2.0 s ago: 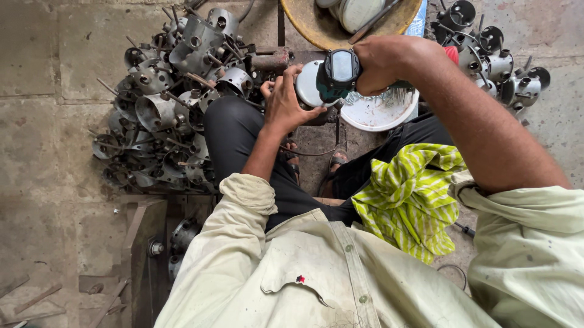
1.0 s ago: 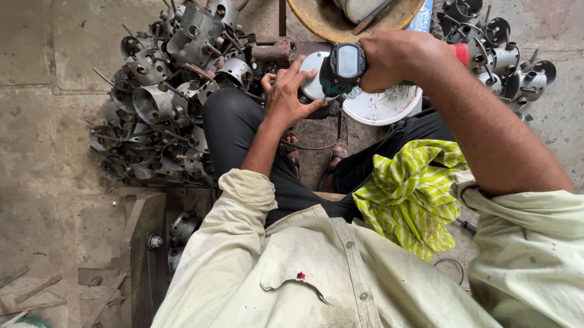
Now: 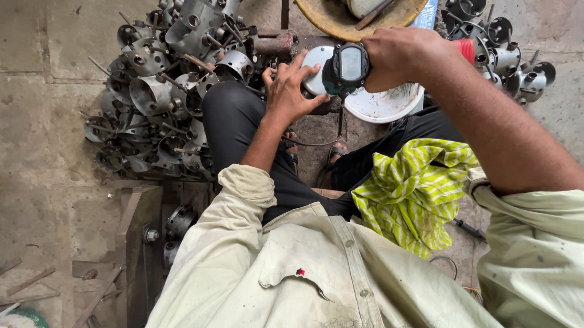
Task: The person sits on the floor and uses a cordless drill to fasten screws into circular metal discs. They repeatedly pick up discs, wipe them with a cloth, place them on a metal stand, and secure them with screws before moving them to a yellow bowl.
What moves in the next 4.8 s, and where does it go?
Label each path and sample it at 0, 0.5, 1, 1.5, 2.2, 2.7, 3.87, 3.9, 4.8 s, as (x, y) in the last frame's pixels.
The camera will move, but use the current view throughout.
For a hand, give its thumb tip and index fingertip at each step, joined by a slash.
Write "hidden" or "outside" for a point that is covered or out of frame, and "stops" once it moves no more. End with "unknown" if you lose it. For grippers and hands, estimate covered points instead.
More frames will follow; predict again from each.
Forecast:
teal cordless drill: (350, 67) (350, 65) (351, 65) (346, 66) (363, 39) (363, 41) (336, 23) (334, 23) (372, 66)
left hand: (325, 102)/(318, 71) (326, 102)/(317, 71) (324, 101)/(317, 69) (322, 101)/(315, 69) (329, 103)/(319, 60) (330, 104)/(324, 63) (333, 104)/(326, 62) (333, 105)/(325, 62) (327, 106)/(327, 74)
right hand: (376, 81)/(374, 62) (378, 79)/(373, 61) (376, 82)/(374, 64) (375, 77)/(378, 60) (377, 63)/(382, 45) (377, 64)/(376, 48) (367, 29)/(368, 10) (366, 28)/(366, 8) (394, 89)/(395, 68)

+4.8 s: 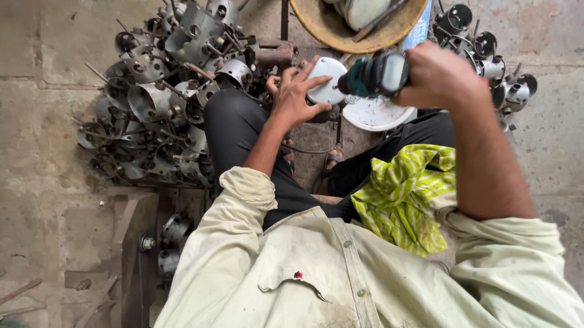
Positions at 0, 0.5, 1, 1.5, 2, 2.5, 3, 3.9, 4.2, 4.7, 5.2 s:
teal cordless drill: (376, 76) (375, 84) (367, 85) (347, 80) (394, 127) (409, 201) (411, 203) (396, 187) (395, 185) (394, 188) (400, 189)
metal housing capped with a silver disc: (326, 81) (324, 77) (322, 76) (320, 75) (325, 82) (381, 50) hidden hidden hidden hidden hidden
perforated metal housing with rods: (196, 94) (196, 94) (196, 94) (196, 94) hidden hidden hidden (179, 92) (189, 90) (179, 91) (212, 44)
left hand: (330, 113)/(330, 82) (329, 104)/(331, 95) (328, 105)/(331, 87) (326, 106)/(327, 84) (326, 113)/(323, 65) (378, 78)/(383, 11) (481, 24)/outside (201, 87)/(161, 82) (211, 87)/(173, 87) (194, 96)/(163, 86) (215, 51)/(185, 37)
right hand: (398, 98)/(398, 78) (390, 107)/(393, 91) (391, 105)/(392, 91) (377, 92)/(381, 77) (424, 153)/(412, 128) (421, 218)/(428, 180) (422, 218)/(428, 178) (415, 212)/(407, 172) (412, 208)/(407, 169) (410, 212)/(406, 172) (417, 212)/(414, 174)

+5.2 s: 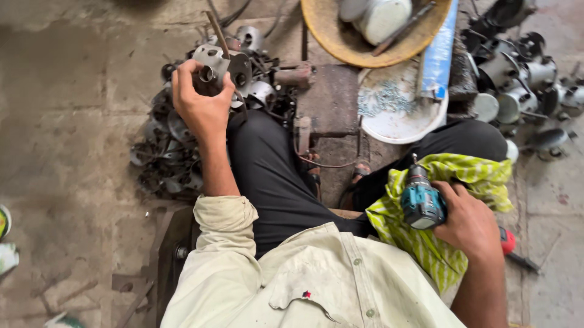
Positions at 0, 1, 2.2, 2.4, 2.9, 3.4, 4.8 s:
teal cordless drill: (422, 201) (422, 207) (416, 272) (415, 262) (411, 244) stops
green and white striped cloth: (438, 196) (438, 196) (443, 197) (446, 183) (445, 185) (422, 183) (403, 172)
perforated metal housing with rods: (221, 71) (322, 96) (337, 89) stops
silver metal disc: (388, 19) (388, 19) (388, 19) (388, 19) (388, 19) (378, 12) (356, 87)
left hand: (227, 77)/(200, 68) (307, 107)/(299, 109) (487, 147)/(487, 138) (450, 124)/(452, 121) (418, 94)/(411, 74) (372, 33)/(393, 15) (365, 78)/(370, 43)
right hand: (439, 227)/(434, 185) (439, 233)/(435, 186) (435, 292)/(419, 244) (433, 277)/(421, 236) (521, 164)/(505, 163) (492, 148)/(500, 138) (514, 129)/(511, 127)

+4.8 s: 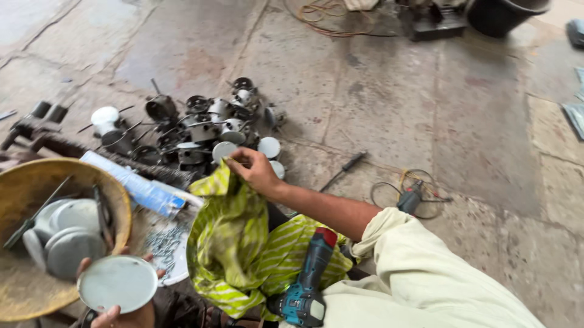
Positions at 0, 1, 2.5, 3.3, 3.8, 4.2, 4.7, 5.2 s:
teal cordless drill: (303, 296) (303, 296) (303, 296) (303, 296) (303, 296) (303, 296) (295, 284) (262, 247)
green and white striped cloth: (242, 241) (210, 294) (174, 293) stops
silver metal disc: (118, 283) (111, 305) outside outside outside stops
small screw: hidden hidden hidden hidden (174, 286) (173, 291) (171, 298) (170, 304)
left hand: (107, 279)/(84, 253) (95, 301)/(127, 249) (96, 301)/(60, 316) (88, 310)/(62, 316) (169, 292)/(179, 274) (202, 272)/(213, 265) (179, 287)/(179, 276) (156, 315)/(161, 306)
right hand: (228, 163)/(227, 162) (200, 275)/(165, 282) (155, 191)/(142, 180) (162, 215)/(159, 216) (181, 279)/(165, 285) (231, 295)/(215, 291) (316, 274)/(271, 275) (269, 287)/(253, 275)

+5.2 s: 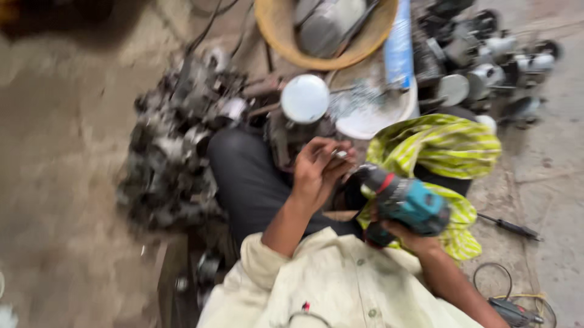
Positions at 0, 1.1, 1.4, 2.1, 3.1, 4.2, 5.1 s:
teal cordless drill: (411, 204) (408, 183) (410, 189) (379, 174) (377, 174) (377, 175) (345, 120)
perforated metal housing with rods: (304, 111) (304, 111) (301, 100) (299, 98) (294, 92) (296, 101) (299, 111)
silver metal disc: (305, 99) (305, 99) (297, 90) (295, 111) (288, 86) (291, 96) (289, 111)
small screw: (340, 154) (365, 127) (366, 132) (333, 117) hidden hidden (305, 91)
left hand: (328, 148)/(334, 147) (318, 101)/(309, 86) (307, 95)/(283, 68) (309, 120)/(294, 86) (301, 115)/(278, 56) (298, 131)/(284, 64) (302, 134)/(293, 78)
right hand: (380, 229)/(378, 208) (372, 198)/(378, 170) (373, 202)/(381, 176) (353, 186)/(355, 175) (353, 189)/(356, 178) (354, 191)/(356, 179) (342, 144)/(347, 131)

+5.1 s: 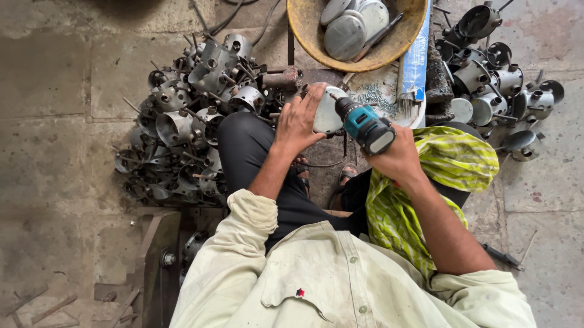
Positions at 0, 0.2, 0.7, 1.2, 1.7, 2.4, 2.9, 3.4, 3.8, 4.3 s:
teal cordless drill: (367, 127) (366, 123) (355, 76) (334, 50) (331, 48) (336, 47) (340, 45) (337, 46) (333, 43) (487, 101)
left hand: (322, 137)/(322, 82) (323, 138)/(321, 81) (322, 133)/(315, 76) (321, 131)/(313, 78) (321, 131)/(311, 76) (319, 132)/(312, 78) (323, 129)/(309, 75) (321, 129)/(312, 75) (318, 131)/(314, 78) (339, 123)/(329, 70)
right hand: (363, 149)/(370, 137) (364, 146)/(371, 132) (367, 99)/(368, 82) (360, 77)/(361, 71) (363, 71)/(360, 60) (366, 70)/(354, 56) (367, 72)/(356, 56) (362, 64)/(354, 49) (362, 64)/(359, 45) (457, 135)/(456, 100)

